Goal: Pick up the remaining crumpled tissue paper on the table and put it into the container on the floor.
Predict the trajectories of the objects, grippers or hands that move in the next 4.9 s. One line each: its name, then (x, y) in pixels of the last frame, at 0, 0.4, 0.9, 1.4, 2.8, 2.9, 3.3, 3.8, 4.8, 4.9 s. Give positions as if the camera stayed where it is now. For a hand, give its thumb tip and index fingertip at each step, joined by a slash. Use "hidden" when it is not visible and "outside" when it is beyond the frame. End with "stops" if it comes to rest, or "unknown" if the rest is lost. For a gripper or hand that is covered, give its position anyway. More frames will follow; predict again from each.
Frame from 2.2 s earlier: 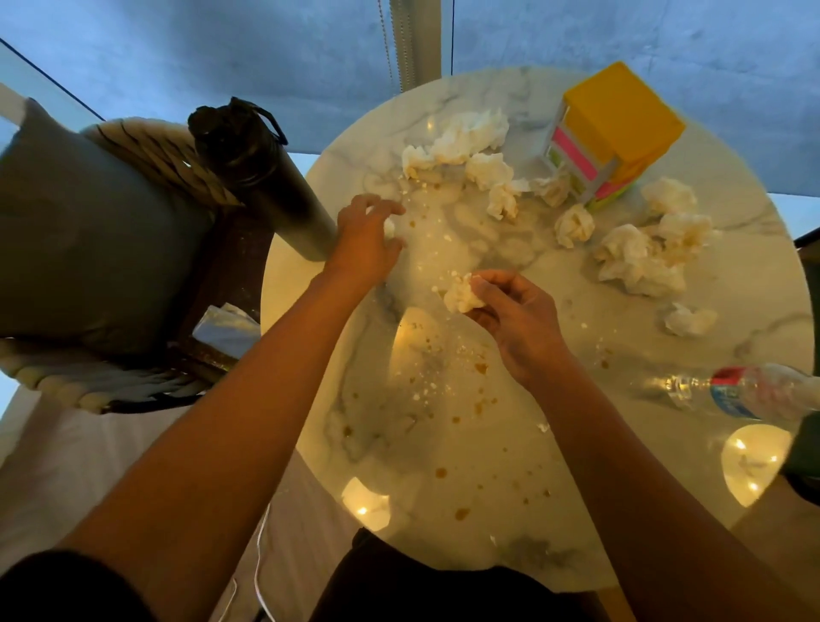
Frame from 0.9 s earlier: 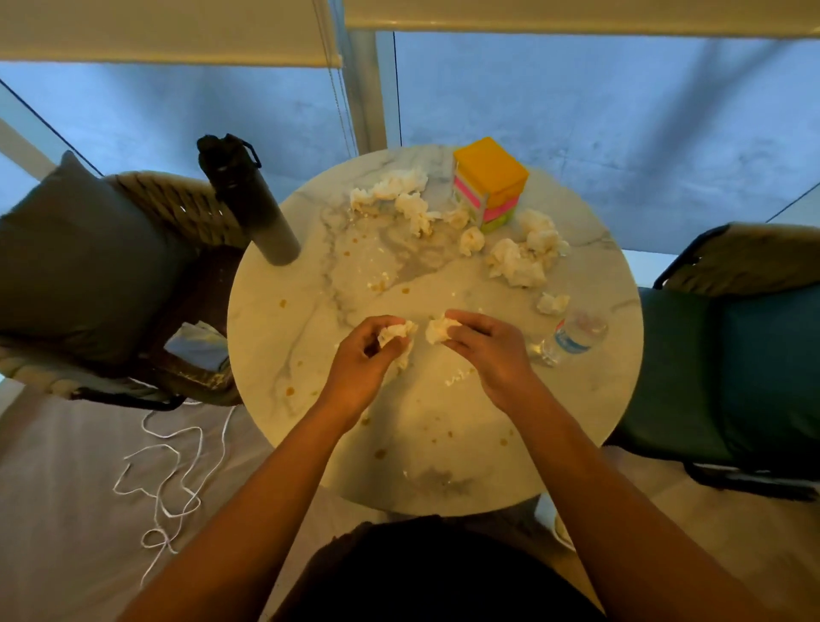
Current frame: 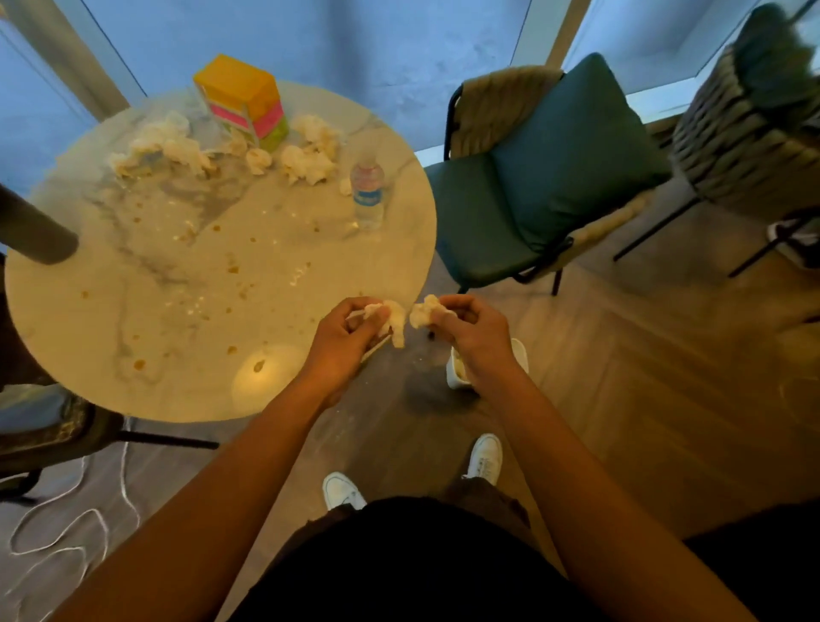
crumpled white tissue: (425, 312) (575, 310) (516, 352) (496, 366) hidden hidden hidden hidden hidden hidden
crumpled white tissue: (388, 318) (508, 313) (497, 357) (478, 364) hidden hidden hidden hidden hidden hidden
crumpled white tissue: (315, 168) (315, 168) (315, 168) (315, 168) (315, 168) (315, 168) (315, 168) (315, 168) (300, 203) (299, 214)
left hand: (383, 308)/(383, 304) (506, 313)/(502, 306) (495, 356)/(489, 351) (472, 373)/(476, 370) (408, 304)/(413, 300) (379, 307)/(382, 304) (281, 305)/(287, 300) (292, 193)/(295, 190) (276, 187)/(281, 182) (273, 187)/(283, 184)
right hand: (434, 309)/(440, 302) (582, 309)/(582, 301) (516, 353)/(521, 346) (498, 370)/(495, 368) (470, 293)/(463, 287) (442, 292)/(435, 289) (362, 273)/(354, 268) (323, 241)/(317, 236) (304, 185)/(302, 180) (301, 196)/(300, 189)

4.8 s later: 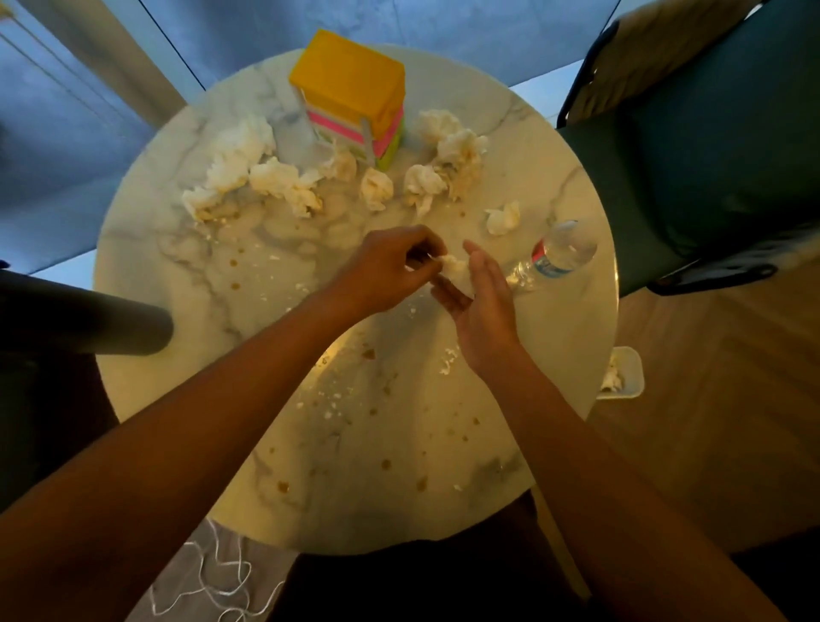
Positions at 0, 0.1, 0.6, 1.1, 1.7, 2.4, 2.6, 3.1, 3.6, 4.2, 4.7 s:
crumpled white tissue: (454, 269) (451, 282) (468, 309) (471, 310) (468, 301) (511, 423) (545, 459) (688, 462) (741, 383) (613, 376) (592, 377)
small crumpled white tissue: (502, 218) (502, 218) (511, 221) (495, 222) (440, 242) (454, 436) (489, 472) (638, 470) (698, 401) (592, 385) (578, 370)
left hand: (437, 266)/(440, 253) (428, 261)/(440, 254) (508, 233)/(521, 218) (495, 242)/(500, 217) (443, 258)/(443, 242) (472, 458)/(467, 442) (513, 498)/(503, 476) (661, 492)/(654, 480) (722, 411)/(707, 393) (601, 391)/(596, 381) (575, 382)/(576, 376)
right hand: (472, 257)/(462, 243) (464, 268)/(460, 256) (480, 295)/(478, 293) (477, 291)/(475, 292) (474, 285)/(471, 289) (521, 450)/(517, 430) (566, 488)/(565, 471) (725, 479)/(725, 466) (774, 382)/(757, 372) (622, 374)/(619, 370) (601, 385)/(593, 384)

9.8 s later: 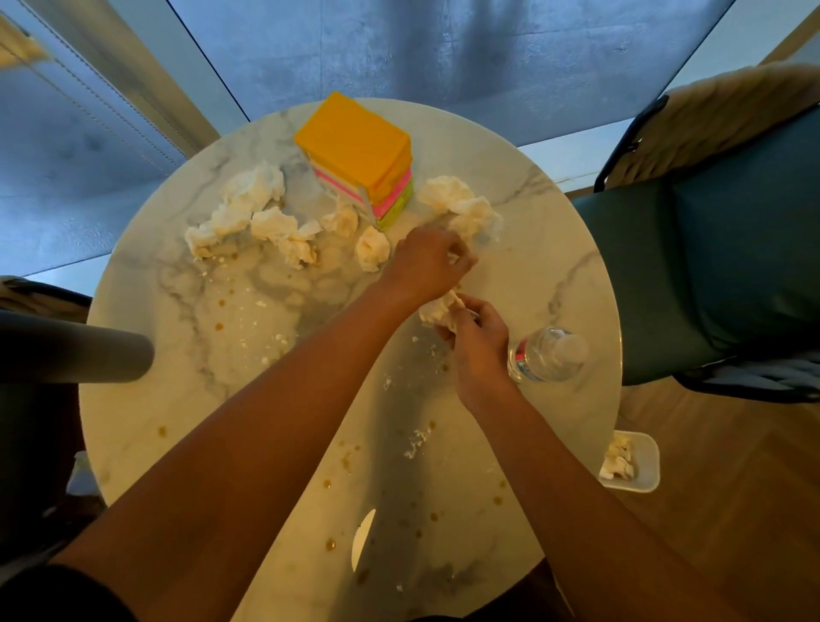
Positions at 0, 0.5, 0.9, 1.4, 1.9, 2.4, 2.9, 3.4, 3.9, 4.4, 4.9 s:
crumpled white tissue: (441, 309) (436, 317) (431, 318) (416, 323) (369, 397) (369, 535) outside outside (784, 603) (678, 498) (614, 461)
crumpled stained white tissue: (474, 221) (399, 250) (383, 259) (339, 324) (295, 412) (300, 494) (369, 550) (525, 579) (694, 586) (618, 502) (590, 453)
left hand: (476, 255)/(463, 258) (382, 240)/(395, 238) (363, 268)/(365, 263) (323, 323)/(330, 314) (231, 380)/(291, 406) (282, 540)/(295, 494) (372, 619)/(373, 561) outside/(551, 608) outside/(715, 591) (639, 510)/(621, 490) (585, 467)/(591, 453)
right hand: (453, 302)/(452, 299) (450, 309)/(449, 305) (444, 312)/(441, 307) (411, 324)/(417, 308) (380, 395)/(359, 385) (368, 566)/(378, 517) outside/(449, 608) outside/(645, 603) (790, 621)/(776, 615) (688, 508)/(684, 494) (620, 472)/(611, 463)

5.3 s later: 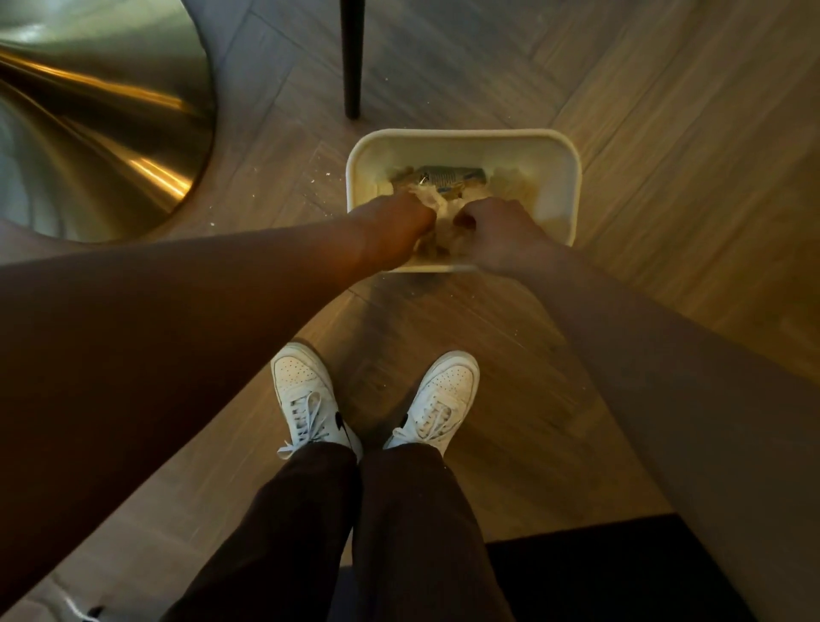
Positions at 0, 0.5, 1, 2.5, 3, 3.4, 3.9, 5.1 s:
left hand: (414, 235)/(430, 226) (407, 3)/(411, 32) unknown

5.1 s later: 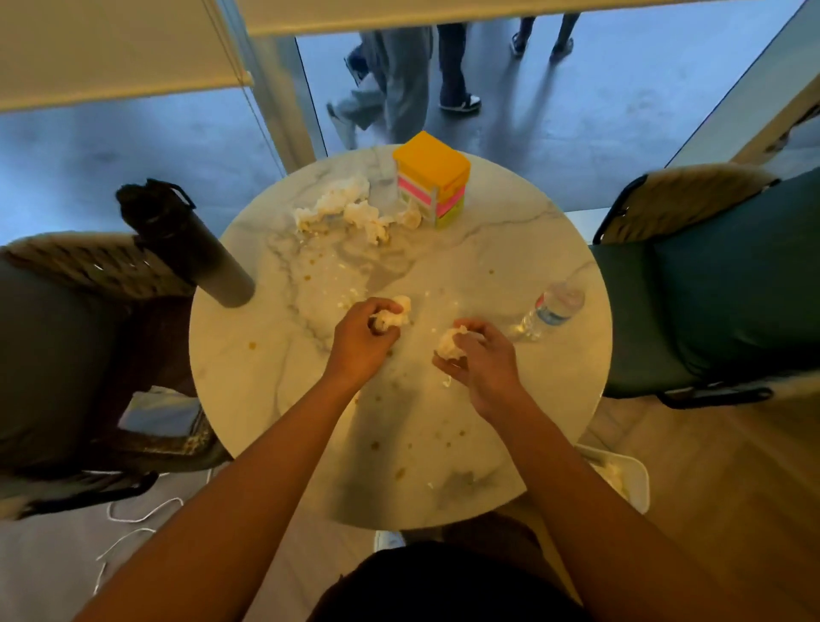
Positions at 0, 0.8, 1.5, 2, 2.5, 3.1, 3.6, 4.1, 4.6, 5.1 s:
crumpled white tissue ball: (452, 342) (475, 427) (691, 546) (752, 543) (639, 491) (605, 488) hidden hidden hidden hidden
crumpled white tissue: (392, 314) (420, 410) (610, 498) (679, 511) (601, 484) (588, 484) hidden hidden hidden hidden
left hand: (396, 329)/(400, 311) (424, 431)/(429, 397) (634, 508)/(613, 497) (699, 516)/(691, 506) (608, 487)/(601, 476) (582, 489)/(586, 484) (639, 468)/(634, 460) (696, 464)/(689, 451) (501, 485)/(501, 476) (408, 379)/(408, 375)
right hand: (453, 338)/(453, 329) (459, 441)/(471, 408) (687, 545)/(693, 535) (739, 540)/(745, 523) (643, 489)/(643, 484) (613, 494)/(606, 489) (682, 491)/(675, 483) (769, 487)/(754, 477) (574, 486)/(570, 480) (476, 395)/(470, 391)

